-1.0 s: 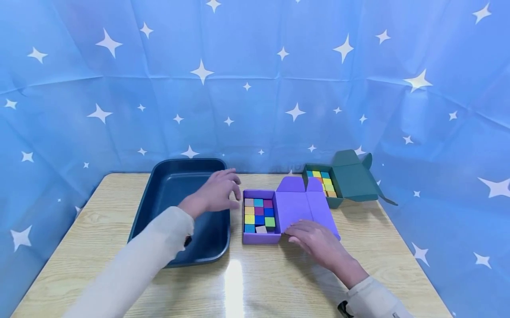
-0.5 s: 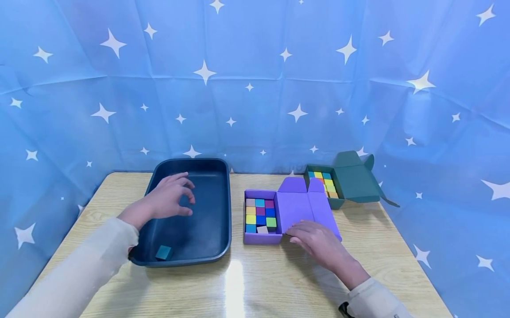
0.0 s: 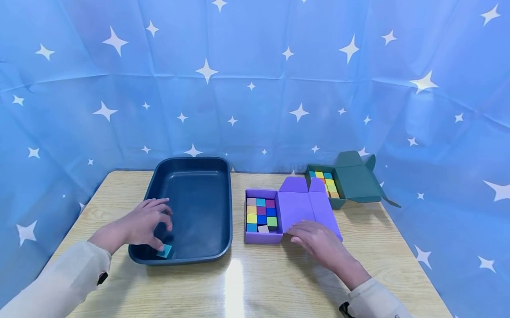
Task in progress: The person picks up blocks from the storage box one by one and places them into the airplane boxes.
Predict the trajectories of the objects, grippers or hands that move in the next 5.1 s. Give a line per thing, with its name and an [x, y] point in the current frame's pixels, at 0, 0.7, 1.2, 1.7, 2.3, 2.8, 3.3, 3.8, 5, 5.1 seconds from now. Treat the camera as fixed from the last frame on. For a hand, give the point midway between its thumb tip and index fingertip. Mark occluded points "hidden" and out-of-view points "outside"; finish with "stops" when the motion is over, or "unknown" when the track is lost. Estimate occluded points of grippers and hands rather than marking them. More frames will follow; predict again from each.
teal cube block: [165, 252] [165, 250] [167, 248] [174, 231] [220, 204] [266, 215] [276, 226] [275, 227] [272, 230] [272, 230]
left hand: [172, 242] [169, 252] [171, 251] [179, 235] [226, 209] [271, 215] [281, 226] [277, 230] [271, 216] [266, 213]

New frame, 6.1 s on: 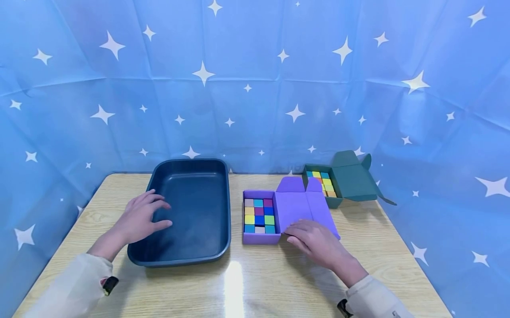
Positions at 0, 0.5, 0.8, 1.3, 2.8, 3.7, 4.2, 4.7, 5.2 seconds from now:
purple cardboard airplane box: [282, 215] [282, 215] [282, 215] [283, 214] [296, 229] [315, 234] [318, 235] [327, 230] [326, 230]
left hand: [177, 217] [163, 218] [165, 219] [160, 219] [158, 219] [156, 215] stops
right hand: [292, 237] [287, 237] [269, 235] [255, 234] [269, 253] [292, 258] [294, 259] [305, 254] [297, 248]

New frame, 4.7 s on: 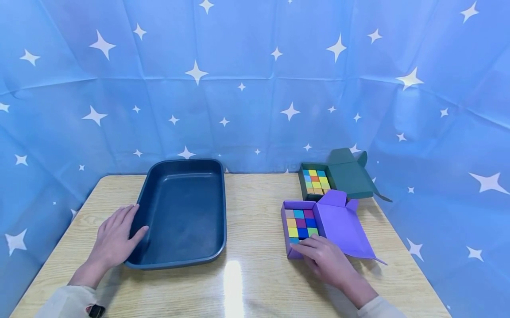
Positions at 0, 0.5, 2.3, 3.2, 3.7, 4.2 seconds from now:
purple cardboard airplane box: [323, 229] [322, 229] [330, 233] [331, 238] [343, 235] [351, 231]
right hand: [301, 253] [293, 247] [302, 252] [304, 264] [317, 256] [328, 250]

